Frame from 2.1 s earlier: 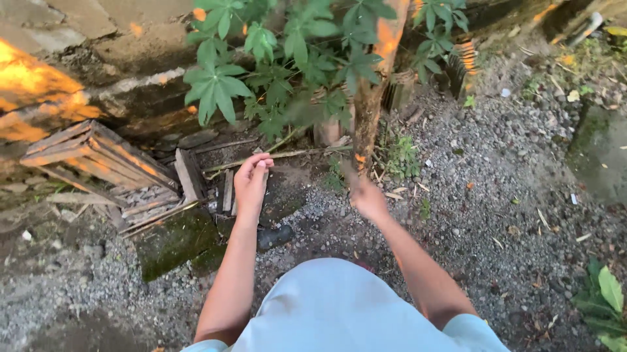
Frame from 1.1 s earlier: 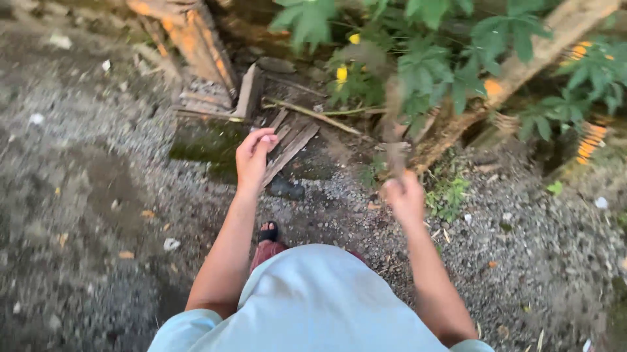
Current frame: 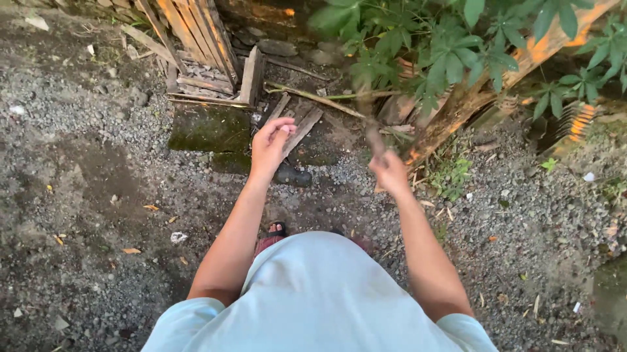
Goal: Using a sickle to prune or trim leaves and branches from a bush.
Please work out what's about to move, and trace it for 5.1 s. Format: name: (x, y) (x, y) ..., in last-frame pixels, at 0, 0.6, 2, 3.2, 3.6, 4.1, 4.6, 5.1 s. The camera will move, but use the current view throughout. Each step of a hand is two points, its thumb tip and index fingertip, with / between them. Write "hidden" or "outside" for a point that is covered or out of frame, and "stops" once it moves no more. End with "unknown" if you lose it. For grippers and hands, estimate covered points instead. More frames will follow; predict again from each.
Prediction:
sickle with wooden handle: (366, 108) (379, 90) (325, 128) (420, 66) (377, 91) (333, 146) (380, 83) (408, 65)
left hand: (286, 128)/(291, 121) (259, 124)/(265, 118) (258, 124)/(264, 118) (283, 120)/(288, 113) (289, 117)/(294, 109) (291, 114)/(296, 106) (288, 111)/(293, 103) (279, 108)/(284, 101)
right hand: (371, 162)/(375, 161) (362, 146)/(365, 147) (334, 173)/(341, 171) (388, 131)/(394, 130) (379, 153)/(383, 151) (356, 184)/(361, 182) (372, 146)/(377, 146) (379, 134)/(385, 128)

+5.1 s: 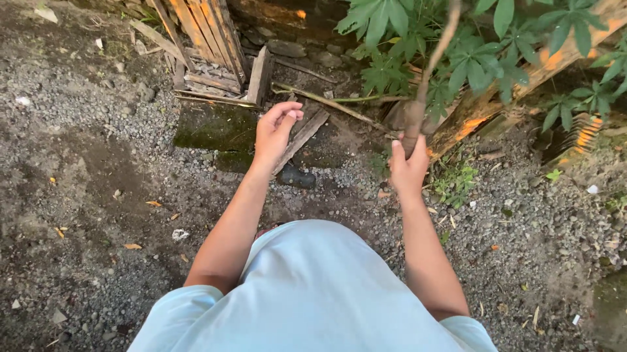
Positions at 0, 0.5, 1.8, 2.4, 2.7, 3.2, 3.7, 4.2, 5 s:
sickle with wooden handle: (426, 76) (368, 96) (347, 102) (332, 126) (430, 70) (410, 80) (368, 116) (408, 91) (444, 118)
left hand: (294, 114)/(299, 106) (274, 115)/(280, 109) (257, 123)/(263, 116) (269, 122)/(275, 116) (287, 125)/(292, 119) (313, 126)/(318, 119) (337, 128)/(341, 121) (339, 129)/(343, 123) (329, 125)/(334, 119)
right hand: (393, 143)/(399, 138) (357, 165)/(361, 162) (335, 166)/(336, 167) (339, 182)/(343, 174) (393, 132)/(397, 126) (402, 150)/(405, 144) (399, 169)/(401, 166) (410, 139)/(413, 141) (419, 172)/(422, 175)

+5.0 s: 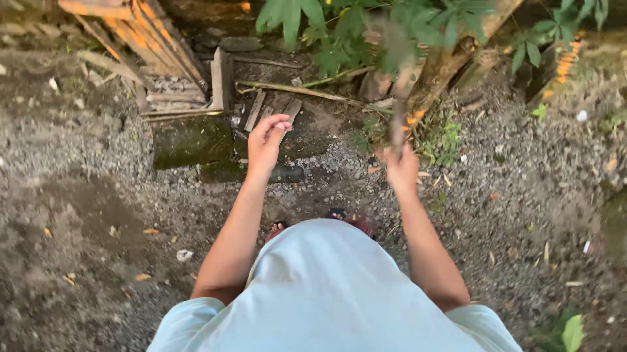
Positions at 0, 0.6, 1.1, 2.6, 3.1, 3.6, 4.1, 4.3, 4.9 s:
sickle with wooden handle: (401, 88) (426, 86) (375, 122) (367, 72) (335, 144) (340, 93) (355, 46) (336, 63) (354, 53)
left hand: (282, 125)/(286, 118) (275, 125)/(281, 118) (247, 125)/(254, 119) (276, 161)/(279, 153) (281, 173)/(282, 165) (275, 157)/(278, 149) (237, 139)/(241, 131) (229, 136)/(234, 128) (214, 128)/(219, 121)
right hand: (388, 149)/(392, 151) (393, 142)/(397, 146) (357, 181)/(361, 180) (384, 141)/(382, 137) (369, 177)/(369, 173) (356, 145)/(365, 147) (345, 125)/(350, 118) (335, 128)/(345, 132) (333, 120)/(337, 117)

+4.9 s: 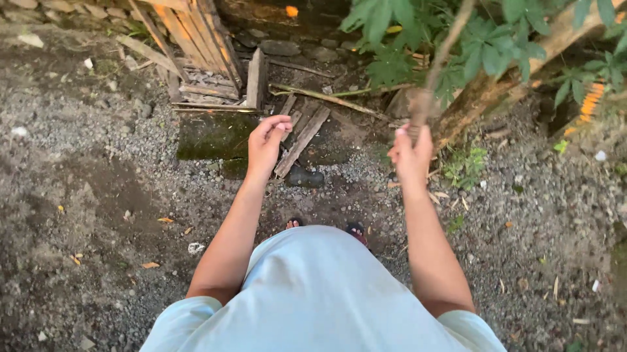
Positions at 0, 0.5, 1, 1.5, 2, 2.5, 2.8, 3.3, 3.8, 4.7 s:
sickle with wooden handle: (435, 70) (419, 88) (396, 126) (461, 113) (547, 73) (456, 92) (470, 63) (482, 55) (412, 102) (541, 63)
left hand: (282, 124)/(287, 118) (304, 122)/(310, 115) (345, 120)/(351, 114) (392, 119)/(398, 114) (389, 120)/(395, 114) (350, 123)/(354, 116) (338, 128)/(342, 121) (326, 132)/(330, 124) (327, 127)/(332, 120) (343, 120)/(348, 113)
right hand: (402, 130)/(405, 128) (405, 157)/(409, 154) (408, 182)/(415, 180) (455, 163)/(460, 159) (494, 140)/(495, 136) (451, 161)/(452, 154) (452, 127)/(451, 127) (448, 119)/(441, 117) (427, 157)/(431, 159) (492, 114)/(488, 118)

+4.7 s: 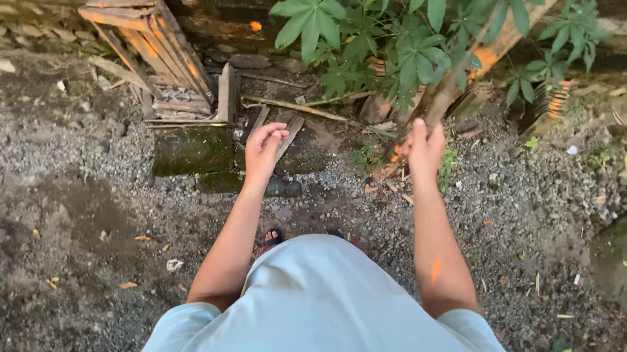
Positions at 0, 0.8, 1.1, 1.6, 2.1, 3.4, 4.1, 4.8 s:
sickle with wooden handle: (456, 70) (416, 76) (336, 146) (377, 125) (470, 95) (415, 79) (380, 88) (351, 92)
left hand: (278, 133)/(283, 125) (275, 129)/(280, 123) (283, 131)/(289, 124) (300, 143)/(304, 136) (331, 159)/(335, 151) (279, 186)/(282, 178) (265, 184)/(269, 175) (253, 188)/(258, 180)
right hand: (418, 120)/(418, 123) (396, 121)/(395, 125) (364, 181)/(364, 179) (385, 171)/(387, 174) (441, 151)/(441, 150) (396, 134)/(397, 128) (372, 143)/(376, 136) (350, 154)/(355, 149)

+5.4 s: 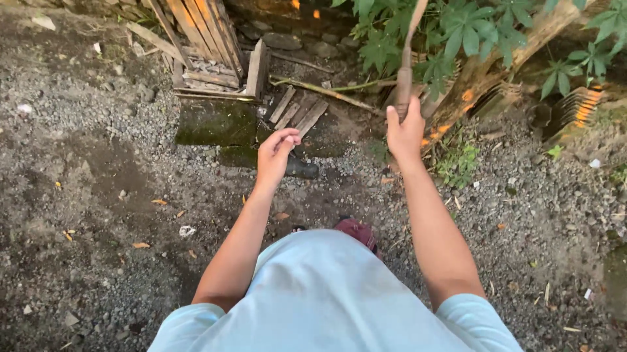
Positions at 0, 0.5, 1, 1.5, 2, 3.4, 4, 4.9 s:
sickle with wooden handle: (408, 49) (370, 74) (351, 132) (391, 71) (438, 34) (470, 36) (494, 36) (457, 89)
left hand: (291, 137)/(296, 132) (297, 133)/(301, 127) (320, 124)/(324, 117) (330, 126)/(334, 117) (346, 125)/(349, 118) (355, 127)/(358, 121) (331, 130)/(334, 124) (323, 129)/(328, 123)
right hand: (390, 107)/(401, 104) (378, 137)/(383, 129) (372, 164)/(373, 154) (401, 120)/(407, 119) (423, 100)/(423, 87) (451, 101)/(457, 88) (451, 104)/(457, 92) (438, 141)/(447, 129)

